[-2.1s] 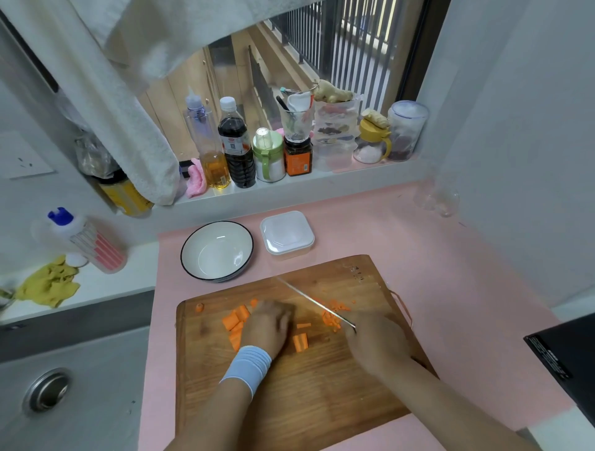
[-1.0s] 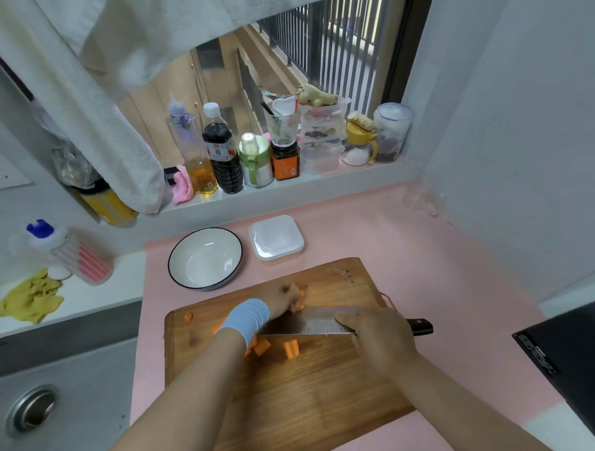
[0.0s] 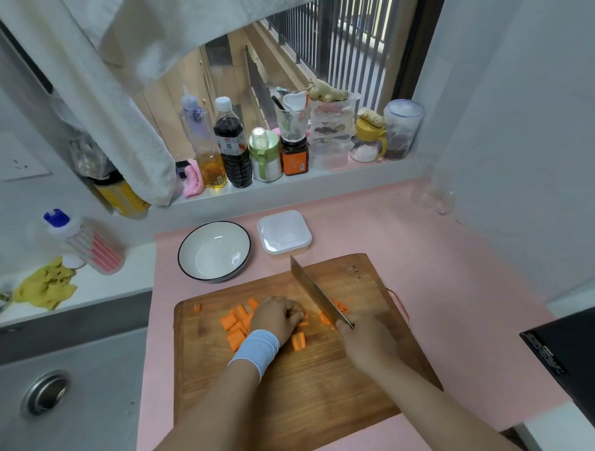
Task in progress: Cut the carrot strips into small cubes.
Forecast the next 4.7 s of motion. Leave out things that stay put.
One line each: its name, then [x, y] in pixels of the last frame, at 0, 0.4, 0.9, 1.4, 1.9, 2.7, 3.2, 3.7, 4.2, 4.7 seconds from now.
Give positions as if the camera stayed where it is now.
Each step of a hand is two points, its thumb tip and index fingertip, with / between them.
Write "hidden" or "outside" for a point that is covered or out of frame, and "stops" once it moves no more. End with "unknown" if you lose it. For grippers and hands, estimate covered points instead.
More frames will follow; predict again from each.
cleaver with black handle: [327, 303] [347, 290] [340, 295] [321, 310] [317, 312] [313, 317] [309, 316] [308, 316] stops
left hand: [302, 312]/[298, 319] [301, 282]/[308, 274] [296, 301]/[308, 294] [304, 323]/[305, 319] [301, 321]/[302, 316] [299, 317]/[301, 320] [299, 321]/[299, 323] stops
right hand: [340, 317]/[338, 333] [361, 306]/[358, 325] [354, 310]/[353, 331] [336, 323]/[329, 340] [330, 328]/[328, 351] [330, 333]/[322, 346] [325, 331]/[316, 341] [325, 332]/[318, 346] [322, 331]/[315, 344] [322, 329]/[316, 347]

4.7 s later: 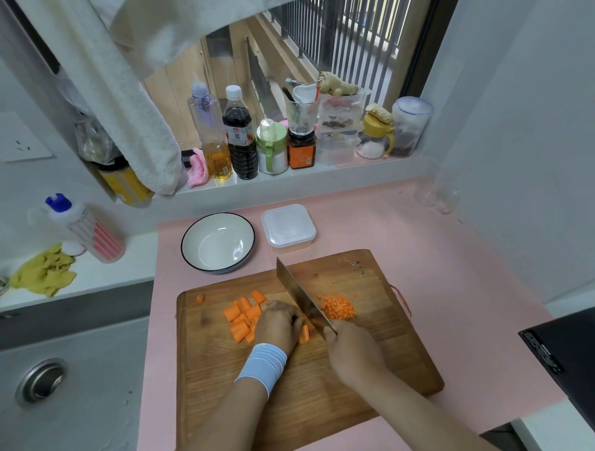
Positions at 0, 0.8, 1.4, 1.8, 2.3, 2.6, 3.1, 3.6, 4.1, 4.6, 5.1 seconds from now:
cleaver with black handle: [311, 306] [311, 305] [347, 311] [349, 325] [342, 323] [327, 311] [322, 323] [320, 334] [320, 330] [321, 332] [323, 334]
left hand: [300, 315]/[301, 318] [299, 318]/[302, 317] [255, 296]/[266, 287] [313, 305]/[334, 311] [267, 288]/[282, 278] [287, 335]/[304, 323] [304, 335]/[308, 332] [306, 333]/[311, 335] [306, 332]/[311, 333] [303, 338]/[309, 336] [303, 340]/[312, 334]
right hand: [328, 322]/[322, 339] [329, 319]/[326, 338] [363, 316]/[354, 309] [373, 332]/[362, 332] [365, 331]/[351, 325] [349, 331]/[337, 335] [337, 334]/[327, 337] [338, 344]/[328, 330] [343, 347]/[341, 359] [339, 344]/[336, 352] [344, 347]/[342, 354]

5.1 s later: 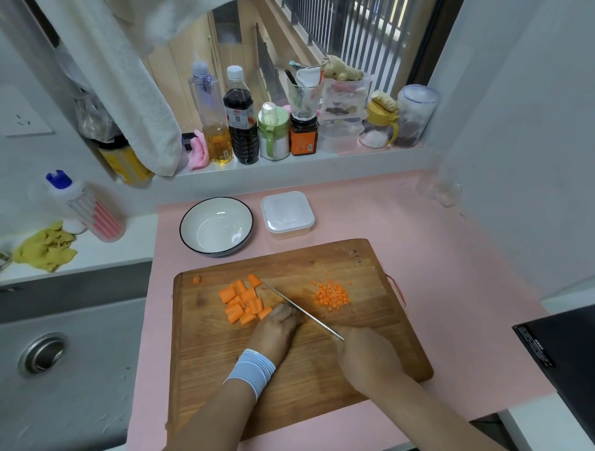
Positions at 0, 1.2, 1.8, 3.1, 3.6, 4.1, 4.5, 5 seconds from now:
cleaver with black handle: [315, 319] [311, 315] [312, 318] [322, 304] [319, 321] [344, 292] [330, 289] [319, 301]
left hand: [296, 325]/[305, 319] [298, 322]/[303, 321] [298, 324]/[301, 322] [239, 285]/[243, 285] [306, 306]/[308, 302] [281, 291]/[286, 289] [308, 319]/[308, 298] [306, 317]/[300, 300]
right hand: [335, 332]/[333, 339] [330, 330]/[334, 345] [329, 334]/[332, 345] [342, 311]/[340, 312] [364, 331]/[344, 318] [365, 310]/[359, 316] [347, 309]/[346, 324] [335, 318]/[339, 342]

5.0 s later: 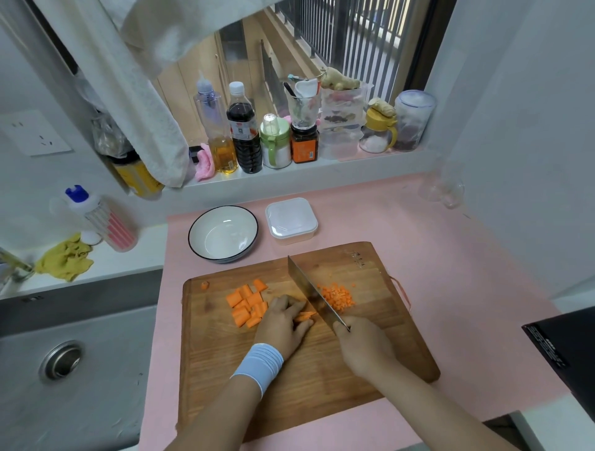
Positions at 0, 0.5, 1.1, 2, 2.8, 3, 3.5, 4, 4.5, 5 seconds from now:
cleaver with black handle: [322, 302] [319, 307] [319, 307] [311, 310] [307, 310] [307, 312] [304, 316] [303, 310] [301, 311] [303, 321]
bunch of carrot slices: [305, 316] [303, 316] [302, 314] [301, 318] [299, 321] [300, 317] [297, 320] [297, 320] [297, 320] [296, 326]
left hand: [311, 320]/[304, 303] [292, 321]/[293, 305] [303, 315]/[303, 301] [297, 333]/[297, 326] [291, 328]/[296, 319] [297, 325]/[298, 326] [296, 328]/[299, 326] [297, 327]/[299, 324] [294, 329]/[296, 329] [294, 328]/[296, 329]
right hand: [337, 319]/[342, 342] [337, 323]/[335, 345] [336, 322]/[334, 344] [327, 327]/[328, 351] [323, 328]/[322, 351] [323, 329]/[318, 349] [320, 335]/[316, 346] [318, 330]/[316, 343] [316, 331]/[315, 345] [321, 341]/[319, 353]

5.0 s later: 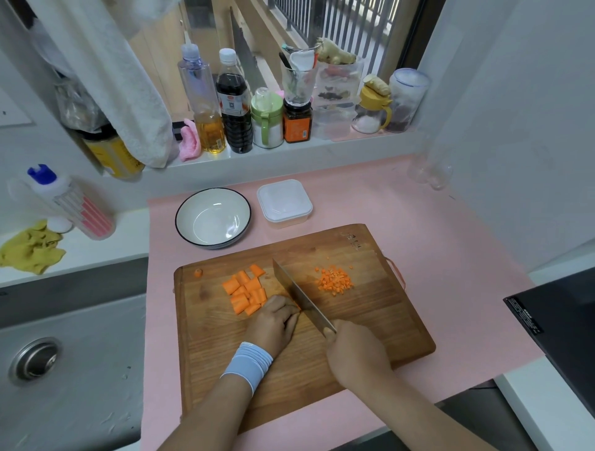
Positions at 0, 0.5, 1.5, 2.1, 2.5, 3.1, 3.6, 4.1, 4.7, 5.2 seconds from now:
cleaver with black handle: [309, 305] [305, 300] [309, 310] [303, 300] [322, 291] [324, 304] [334, 303] [317, 302] [317, 291] [315, 285]
bunch of carrot slices: [299, 310] [300, 310] [297, 312] [298, 312] [308, 304] [306, 288] [318, 286] hidden hidden hidden
carrot chunk: [252, 309] [252, 309] [252, 309] [252, 309] [252, 309] hidden hidden [269, 304] [281, 293] [289, 290]
left hand: [297, 312]/[299, 312] [298, 311]/[299, 312] [294, 316]/[297, 313] [294, 314]/[297, 312] [303, 303]/[306, 302] [269, 278]/[288, 284] [264, 271]/[280, 260] [260, 305]/[268, 291] [276, 300]/[284, 297] [276, 293]/[289, 284]
right hand: [329, 323]/[326, 335] [322, 319]/[322, 327] [329, 333]/[325, 341] [321, 319]/[322, 331] [339, 306]/[342, 327] [362, 318]/[355, 320] [361, 309]/[351, 308] [334, 315]/[335, 335] [335, 304]/[334, 325] [332, 302]/[333, 322]

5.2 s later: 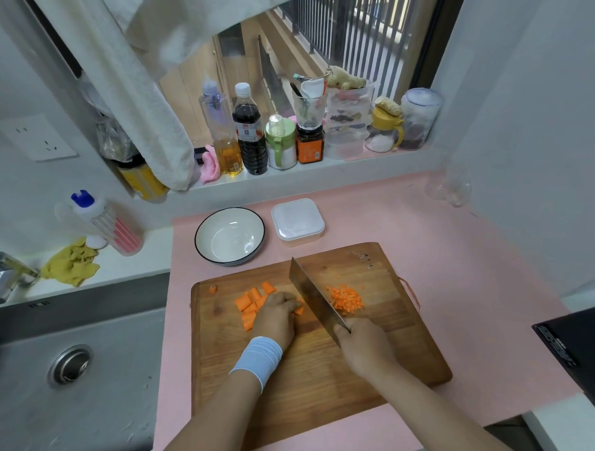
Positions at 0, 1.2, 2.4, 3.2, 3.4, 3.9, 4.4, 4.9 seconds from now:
cleaver with black handle: [322, 305] [324, 321] [325, 323] [323, 315] stops
carrot chunk: [298, 309] [306, 310] [306, 312] [309, 314] stops
left hand: [285, 311]/[299, 302] [307, 320]/[313, 314] [306, 319]/[312, 318] stops
right hand: [338, 322]/[338, 344] [343, 329]/[333, 318] [343, 334]/[338, 336] [343, 333]/[350, 350] [343, 333]/[346, 348] [340, 331]/[342, 345] [340, 332]/[341, 345] [341, 335]/[345, 348]

